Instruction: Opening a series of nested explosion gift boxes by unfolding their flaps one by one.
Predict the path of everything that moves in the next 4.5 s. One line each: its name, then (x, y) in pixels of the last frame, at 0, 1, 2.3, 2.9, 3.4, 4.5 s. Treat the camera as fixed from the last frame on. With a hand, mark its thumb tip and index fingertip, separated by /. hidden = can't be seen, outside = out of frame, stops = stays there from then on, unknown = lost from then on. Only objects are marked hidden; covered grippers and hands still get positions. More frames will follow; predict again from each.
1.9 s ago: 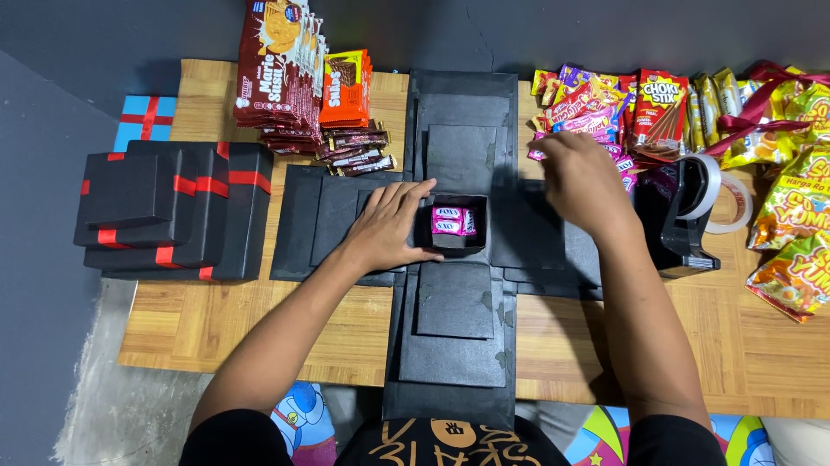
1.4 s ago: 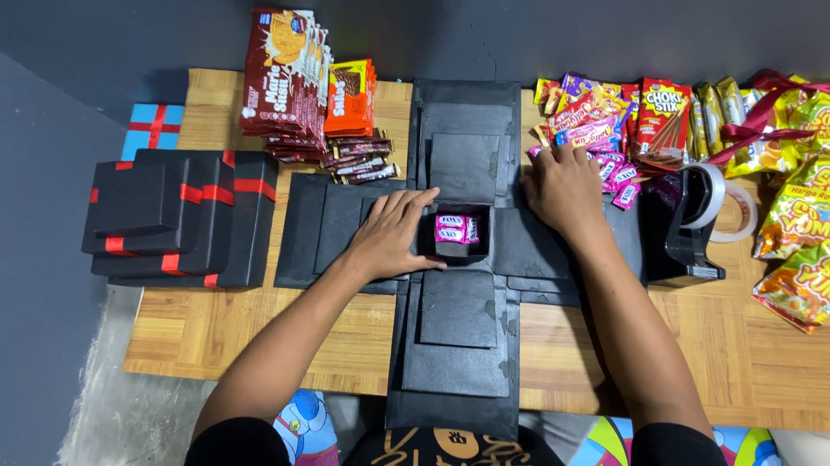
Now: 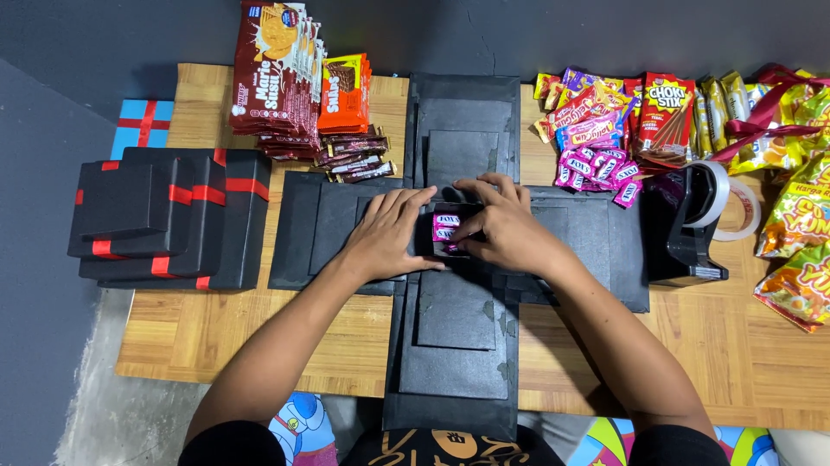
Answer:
pink Fox's candy: hidden hidden (606, 163) (453, 223) (443, 232) (453, 233)
right hand: (462, 248)/(456, 247) (476, 245)/(469, 246) (606, 165)/(606, 170) (464, 224)/(454, 213) (450, 244)/(451, 242) (605, 171)/(594, 151)

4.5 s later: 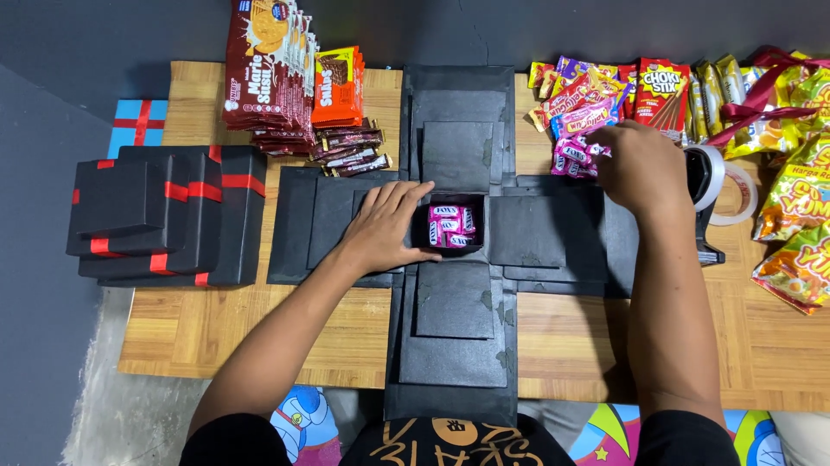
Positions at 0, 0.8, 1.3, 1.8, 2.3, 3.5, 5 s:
pink Fox's candy: (598, 150) (578, 153) (446, 228) (460, 226) (468, 225) hidden hidden
pink Fox's candy: hidden hidden hidden hidden hidden (463, 214) (456, 236)
left hand: (441, 264)/(431, 184) (438, 263)/(431, 183) (438, 263)/(431, 182) (438, 263)/(432, 182) (438, 264)/(433, 190) (437, 266)/(430, 183) (438, 254)/(440, 202)
right hand: (600, 159)/(588, 139) (569, 154)/(571, 148) (460, 216)/(462, 212) (468, 218)/(468, 211) (533, 178)/(527, 168) (479, 208)/(467, 198) (473, 236)/(465, 230)

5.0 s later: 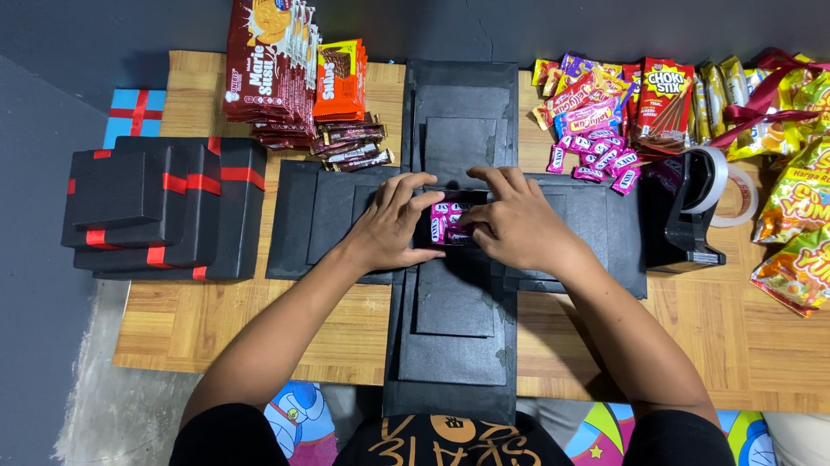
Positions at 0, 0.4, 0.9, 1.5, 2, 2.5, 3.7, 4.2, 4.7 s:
pink Fox's candy: (556, 158) (552, 155) (548, 152) (464, 223) (461, 219) (460, 223) (459, 221) hidden hidden
pink Fox's candy: (589, 173) (589, 173) (589, 173) (589, 173) (589, 173) (589, 173) (559, 171) (463, 225) (463, 226)
left hand: (439, 251)/(443, 199) (437, 253)/(442, 197) (438, 253)/(441, 195) (446, 256)/(457, 217) (447, 255)/(456, 219) (449, 263)/(453, 229) (446, 258)/(438, 212) (446, 261)/(445, 217) (449, 265)/(452, 228)
right hand: (475, 233)/(467, 228) (528, 177)/(526, 165) (555, 168)/(562, 157) (477, 232)/(469, 219) (477, 224)/(473, 211) (485, 222)/(480, 218) (561, 166)/(558, 143) (474, 215)/(465, 198) (476, 215)/(469, 210)

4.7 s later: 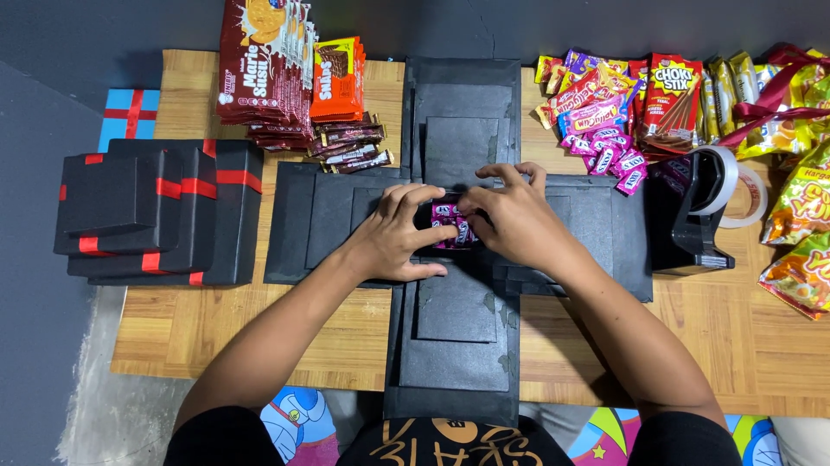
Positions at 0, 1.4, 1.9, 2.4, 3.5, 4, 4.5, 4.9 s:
pink Fox's candy: (628, 163) hidden (565, 158) (462, 223) (457, 233) (457, 234) (452, 237) (449, 240)
left hand: (449, 271)/(452, 233) (444, 271)/(432, 216) (442, 271)/(432, 215) (439, 266)/(433, 219) (443, 271)/(442, 229) (449, 269)/(443, 233) (447, 261)/(451, 224) (447, 269)/(445, 233)
right hand: (476, 220)/(469, 215) (630, 162)/(640, 160) (564, 160)/(558, 160) (467, 222)/(460, 214) (481, 241)/(474, 243) (470, 231)/(472, 228) (466, 241)/(465, 240) (471, 239)/(463, 237)

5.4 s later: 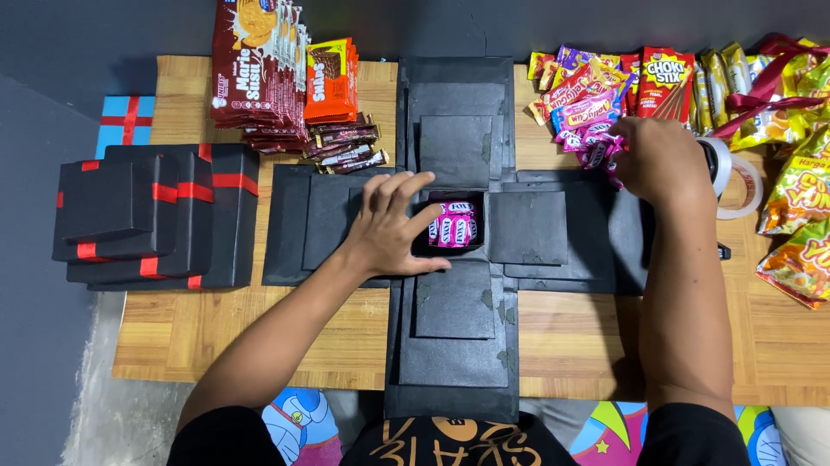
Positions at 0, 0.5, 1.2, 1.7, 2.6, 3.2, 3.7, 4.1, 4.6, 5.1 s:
pink Fox's candy: (612, 157) (614, 154) (451, 208) (446, 210) (447, 205) hidden hidden hidden hidden hidden
pink Fox's candy: hidden hidden (611, 164) (611, 164) (620, 157) (495, 197) (454, 209) (453, 211) (446, 208) hidden
pink Fox's candy: (622, 179) (622, 179) (622, 179) (622, 179) (622, 179) (622, 179) (622, 179) (622, 179) (622, 179) (575, 180)
right hand: (634, 161)/(614, 131) (603, 157)/(608, 154) (470, 207)/(466, 199) (467, 225)/(456, 215) (629, 161)/(626, 147) (502, 195)/(496, 190) (467, 202)/(464, 196) (482, 221)/(480, 219) (505, 214)/(493, 203) (613, 180)/(641, 161)

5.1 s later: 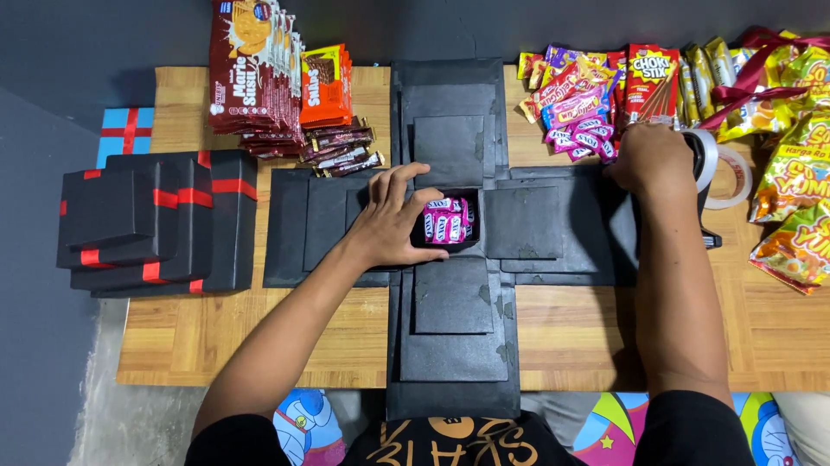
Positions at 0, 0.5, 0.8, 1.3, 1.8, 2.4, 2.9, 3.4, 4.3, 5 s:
pink Fox's candy: (565, 172) (522, 174) (429, 206) (447, 203) (446, 201) (445, 197) (445, 197) hidden hidden hidden
pink Fox's candy: hidden hidden hidden hidden hidden hidden (580, 129) (458, 212) (456, 227) (454, 226)
pink Fox's candy: hidden hidden hidden hidden hidden hidden hidden (556, 144) (552, 150) (541, 154)
left hand: (447, 257)/(438, 196) (448, 268)/(440, 196) (429, 212)/(419, 209) (419, 209)/(413, 192) (443, 251)/(436, 204) (438, 261)/(419, 186) (445, 267)/(437, 218) (445, 261)/(427, 210) (448, 263)/(448, 216) (448, 264)/(447, 218)
right hand: (604, 173)/(631, 154) (540, 166)/(511, 170) (436, 209)/(430, 203) (462, 209)/(458, 196) (468, 212)/(464, 205) (580, 141)/(571, 114) (589, 136)/(588, 130) (463, 222)/(465, 213) (562, 159)/(555, 145) (544, 163)/(545, 152)

